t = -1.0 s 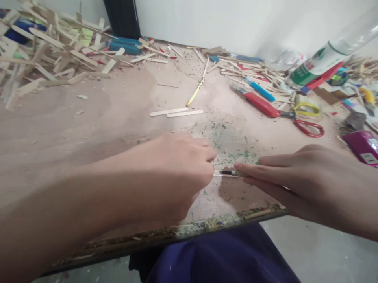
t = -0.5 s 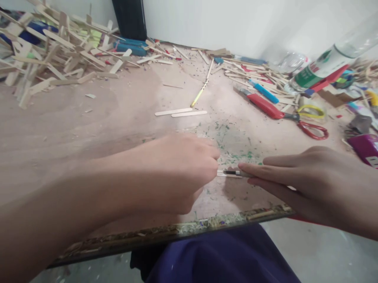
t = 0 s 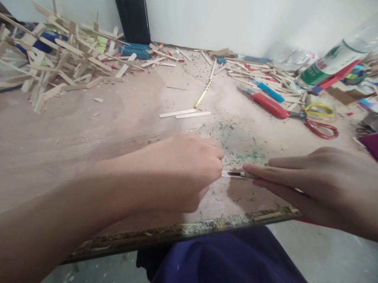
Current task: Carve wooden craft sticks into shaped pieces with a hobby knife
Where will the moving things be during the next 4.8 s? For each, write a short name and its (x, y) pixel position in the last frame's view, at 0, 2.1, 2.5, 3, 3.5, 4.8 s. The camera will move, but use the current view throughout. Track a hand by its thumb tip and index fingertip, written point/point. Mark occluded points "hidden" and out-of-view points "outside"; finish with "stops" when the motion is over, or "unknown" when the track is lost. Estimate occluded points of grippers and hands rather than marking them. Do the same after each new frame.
hobby knife: (247, 175) (245, 177) (243, 177) (243, 178) (243, 179) (255, 171)
wooden craft stick: (226, 174) (221, 173) (220, 173) (218, 172) (218, 173) (216, 176)
left hand: (198, 180)/(194, 187) (203, 181)/(197, 189) (197, 183)/(196, 188) (200, 182)/(197, 189) (201, 182)/(196, 188) (226, 174)/(222, 189)
right hand: (266, 175)/(253, 185) (253, 180)/(232, 172) (252, 181)/(231, 173) (251, 182)/(229, 175) (249, 181)/(229, 177) (261, 174)/(243, 180)

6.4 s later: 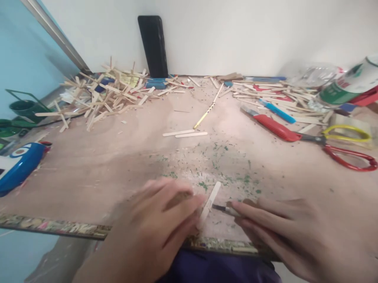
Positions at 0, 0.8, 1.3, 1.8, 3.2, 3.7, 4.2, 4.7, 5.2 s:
wooden craft stick: (209, 204) (210, 206) (211, 206) (210, 206) (207, 203) (211, 203) (211, 202) (203, 193) (205, 204)
left hand: (196, 211)/(208, 204) (214, 233)/(221, 190) (214, 235)/(217, 190) (214, 238)/(217, 191) (195, 194)/(209, 202) (195, 195)/(204, 210) (190, 196)/(200, 216) (206, 210)/(216, 213) (191, 191)/(206, 194)
right hand: (249, 219)/(229, 208) (242, 217)/(217, 205) (245, 217)/(220, 207) (244, 220)/(218, 206) (252, 223)/(231, 212) (247, 216)/(228, 206) (245, 212)/(226, 208) (249, 215)/(233, 214) (249, 214)/(234, 215)

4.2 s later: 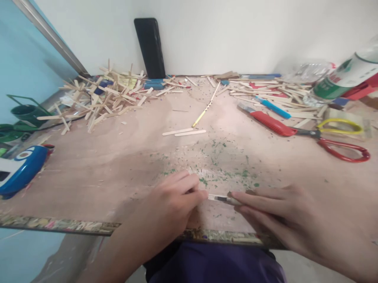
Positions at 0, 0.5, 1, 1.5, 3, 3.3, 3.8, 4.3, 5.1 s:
hobby knife: (234, 202) (238, 205) (238, 203) (235, 201) (234, 201) (238, 197) (241, 195) (238, 202) (229, 201)
wooden craft stick: (211, 197) (206, 188) (210, 199) (211, 196) (211, 196) (212, 197) (214, 194) (214, 199) (211, 204)
left hand: (191, 191)/(201, 209) (206, 203)/(216, 206) (191, 186)/(206, 188) (191, 191)/(208, 202) (190, 191)/(203, 209) (194, 193)/(209, 200) (199, 194)/(208, 197) (193, 193)/(206, 199) (220, 215)/(211, 188)
right hand: (243, 203)/(226, 201) (247, 206)/(233, 207) (247, 205)/(233, 207) (245, 204)/(231, 205) (241, 203)/(223, 201) (246, 198)/(234, 203) (252, 196)/(237, 197) (251, 206)/(234, 203) (248, 208)/(221, 198)

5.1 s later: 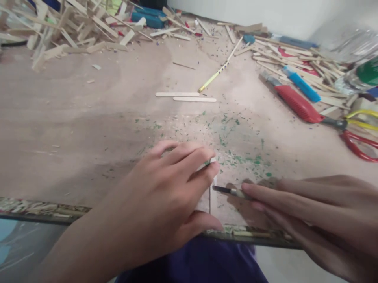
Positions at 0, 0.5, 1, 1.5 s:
hobby knife: (242, 194) (238, 191) (234, 189) (237, 188)
left hand: (223, 207)/(215, 174) (218, 208)/(216, 173) (221, 217)/(216, 170) (222, 218)/(216, 173)

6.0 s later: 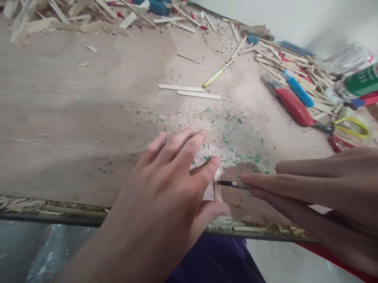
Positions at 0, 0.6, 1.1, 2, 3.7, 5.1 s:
left hand: (219, 189)/(217, 162) (223, 191)/(218, 162) (218, 187)/(216, 161) (215, 189)/(216, 161) (223, 189)/(214, 162) (228, 186)/(215, 166)
right hand: (270, 196)/(241, 197) (269, 184)/(248, 197) (269, 193)/(244, 195) (261, 192)/(265, 208) (246, 183)/(233, 174) (267, 191)/(238, 178)

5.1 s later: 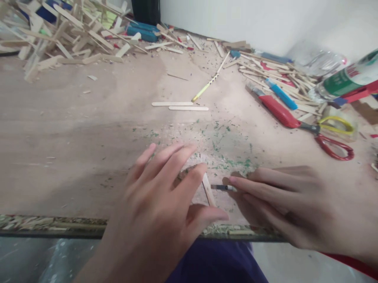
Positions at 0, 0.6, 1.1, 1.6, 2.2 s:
hobby knife: (235, 189) (248, 200) (237, 190) (235, 189) (231, 190)
left hand: (217, 191)/(206, 173) (183, 199)/(207, 199) (186, 195)/(201, 200) (181, 199)/(205, 202) (190, 201)/(201, 211)
right hand: (253, 193)/(228, 183) (262, 210)/(234, 186) (253, 196)/(221, 181) (252, 193)/(219, 179) (245, 191)/(215, 184)

